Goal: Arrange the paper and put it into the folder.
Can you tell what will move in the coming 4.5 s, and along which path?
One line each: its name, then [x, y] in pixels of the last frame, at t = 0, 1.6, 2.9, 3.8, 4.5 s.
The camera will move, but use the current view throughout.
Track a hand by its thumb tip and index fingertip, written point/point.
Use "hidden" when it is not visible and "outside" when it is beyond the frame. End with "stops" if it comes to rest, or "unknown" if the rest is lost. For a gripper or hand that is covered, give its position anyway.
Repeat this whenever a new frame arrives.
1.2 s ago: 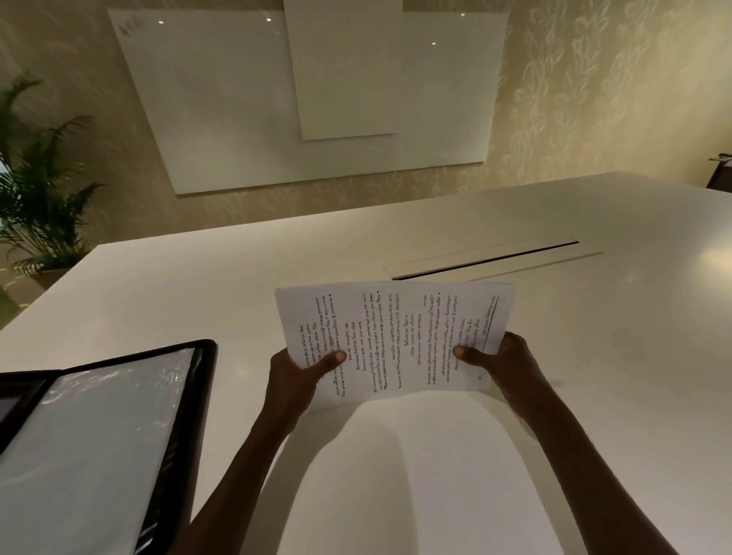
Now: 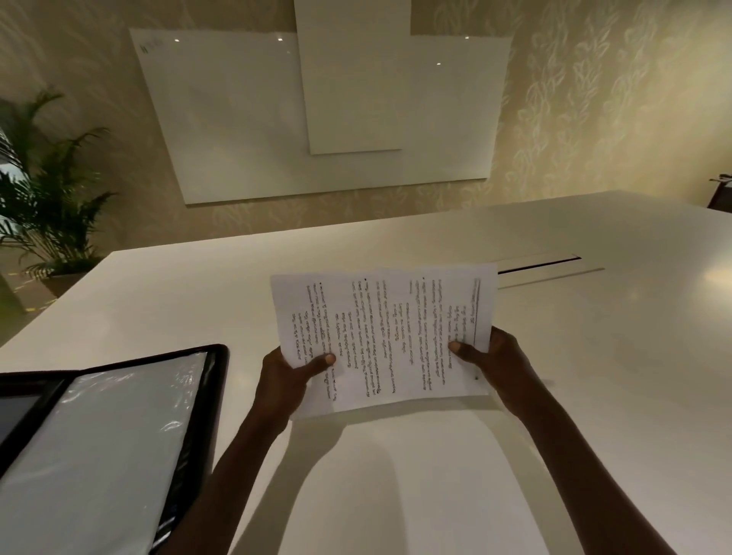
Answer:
stack of handwritten white papers: [387, 338] [110, 382] [256, 291] [321, 283] [323, 300]
black zip folder with blue stripe: [97, 452] outside [93, 394] [241, 362] [253, 378]
left hand: [333, 361]/[322, 338] outside outside [123, 288]/[135, 288] [156, 313]/[168, 314]
right hand: [449, 344]/[452, 332] [187, 374]/[187, 352] [317, 320]/[322, 298] [374, 304]/[381, 287] [376, 318]/[376, 299]

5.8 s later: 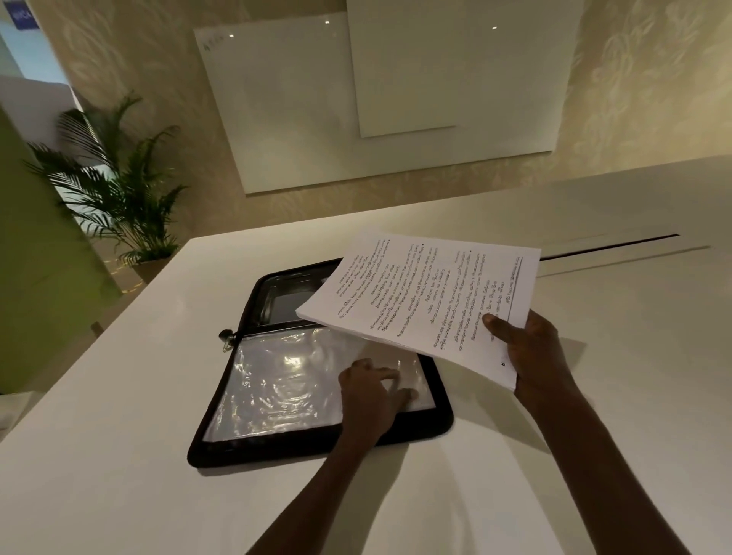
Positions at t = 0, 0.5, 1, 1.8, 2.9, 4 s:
stack of handwritten white papers: [426, 298] [495, 293] [528, 305] [490, 335] [475, 344] [467, 345]
left hand: [420, 392]/[403, 376] [398, 364]/[394, 364] [397, 354]/[392, 354] [429, 346]/[402, 350] [379, 290]/[378, 293] [381, 347]/[381, 351]
right hand: [486, 325]/[486, 303] [551, 321]/[555, 300] [579, 327]/[587, 312] [539, 338]/[540, 318] [542, 350]/[527, 339] [524, 357]/[518, 344]

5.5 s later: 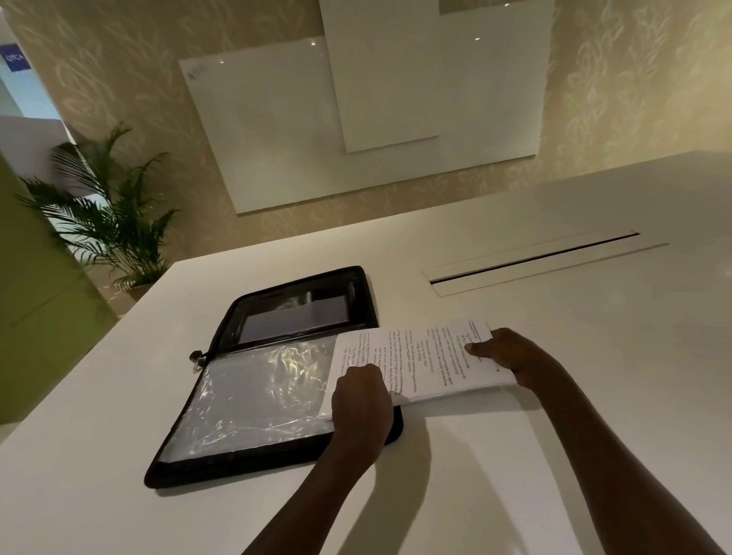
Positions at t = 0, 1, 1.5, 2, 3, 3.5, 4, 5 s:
stack of handwritten white papers: [414, 364] [328, 379] [322, 380] [305, 386] [269, 393] [268, 394] [262, 395] [283, 390]
left hand: [374, 382]/[377, 387] [379, 387]/[373, 394] [381, 378]/[372, 382] [378, 376]/[371, 380] [374, 363]/[370, 380] [375, 368]/[372, 384] [333, 361]/[331, 389] [268, 399]/[249, 376]
right hand: [468, 351]/[470, 351] [411, 365]/[406, 355] [410, 378]/[413, 380] [393, 383]/[389, 377] [380, 347]/[380, 393] [368, 344]/[386, 398] [356, 383]/[366, 411] [329, 377]/[352, 358]

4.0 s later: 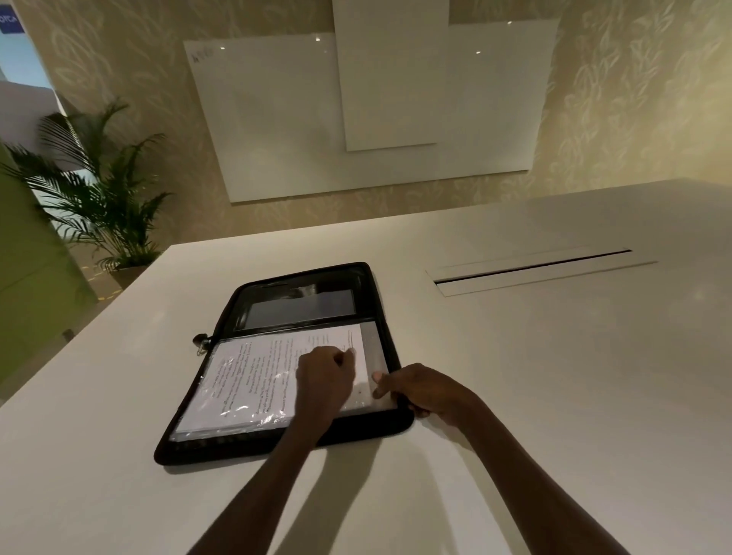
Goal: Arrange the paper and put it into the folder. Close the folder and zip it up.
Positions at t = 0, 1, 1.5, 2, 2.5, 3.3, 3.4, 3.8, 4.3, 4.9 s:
stack of handwritten white papers: [274, 379] [290, 377] [290, 380] [295, 385] stops
black zip folder with blue stripe: [295, 347] [288, 347] [284, 345] [292, 343] [303, 346] [290, 331] [288, 328] [281, 325] [270, 344] [272, 374]
left hand: [350, 349]/[346, 376] [279, 384]/[257, 361] [283, 389]/[257, 362] [238, 301]/[238, 317] [225, 292]/[226, 313] [188, 258]/[209, 273] [181, 249]/[202, 260] [154, 226]/[181, 237] [120, 261]/[146, 270] [143, 365]/[138, 372]
right hand: [373, 371]/[379, 399] [341, 365]/[361, 349] [340, 371]/[365, 343] [363, 301]/[367, 320] [368, 280]/[369, 302] [373, 242]/[374, 259] [371, 234]/[371, 251] [370, 210]/[364, 226] [375, 244]/[374, 264] [400, 344]/[406, 352]

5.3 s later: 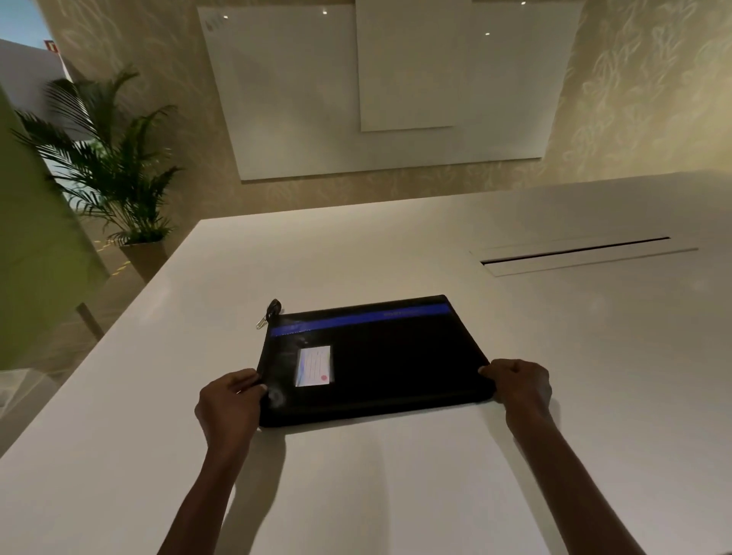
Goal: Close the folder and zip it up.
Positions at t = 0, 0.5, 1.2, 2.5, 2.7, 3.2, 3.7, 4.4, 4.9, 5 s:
black zip folder with blue stripe: [372, 359] [371, 360] [372, 350] [375, 303] [367, 302] [366, 347] [360, 359] [352, 362] stops
left hand: [264, 387]/[258, 374] [264, 398]/[265, 384] [268, 385]/[262, 375] [276, 287]/[266, 279] [295, 289]/[292, 308] [297, 355]/[284, 368] [296, 366]/[287, 377] [283, 433]/[269, 413] [265, 462]/[270, 455] [266, 462]/[270, 456]
right hand: [481, 370]/[486, 370] [478, 375]/[494, 366] [450, 360]/[458, 357] [426, 322]/[424, 295] [437, 306]/[430, 281] [428, 321]/[432, 331] [423, 333]/[427, 342] [355, 352]/[364, 362] [274, 467]/[290, 477] [279, 461]/[293, 480]

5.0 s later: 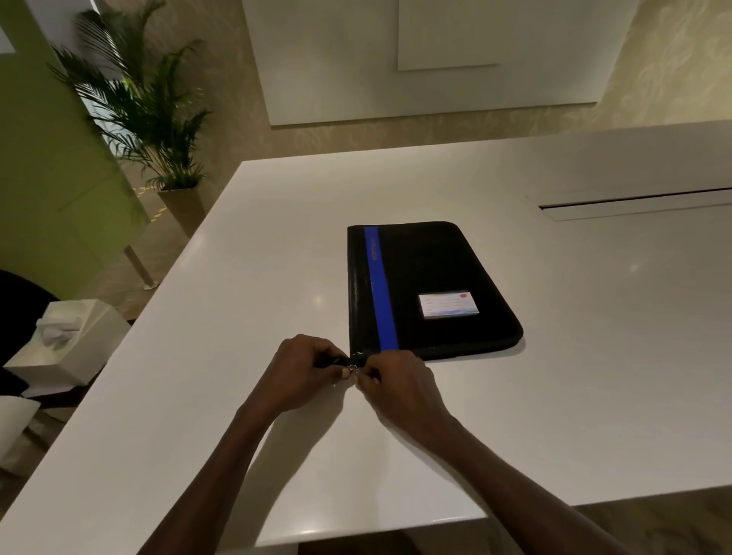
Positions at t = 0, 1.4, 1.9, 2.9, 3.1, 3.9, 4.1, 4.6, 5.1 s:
black zip folder with blue stripe: [426, 291] [430, 290] [424, 293] [424, 294] [422, 294] [417, 298] [415, 301] [414, 304] [408, 302]
left hand: [347, 373]/[351, 368] [368, 364]/[368, 358] [473, 354]/[466, 334] [523, 327]/[502, 327] [485, 369]/[487, 352] [520, 301]/[457, 270] [514, 298]/[455, 272] [508, 292]/[458, 271] [494, 263]/[451, 270]
right hand: [361, 371]/[374, 388] [480, 348]/[484, 364] [495, 346]/[509, 364] [530, 332]/[527, 336] [534, 317]/[526, 317] [503, 289]/[504, 291] [499, 279]/[499, 282] [483, 256]/[484, 258] [481, 252]/[482, 256]

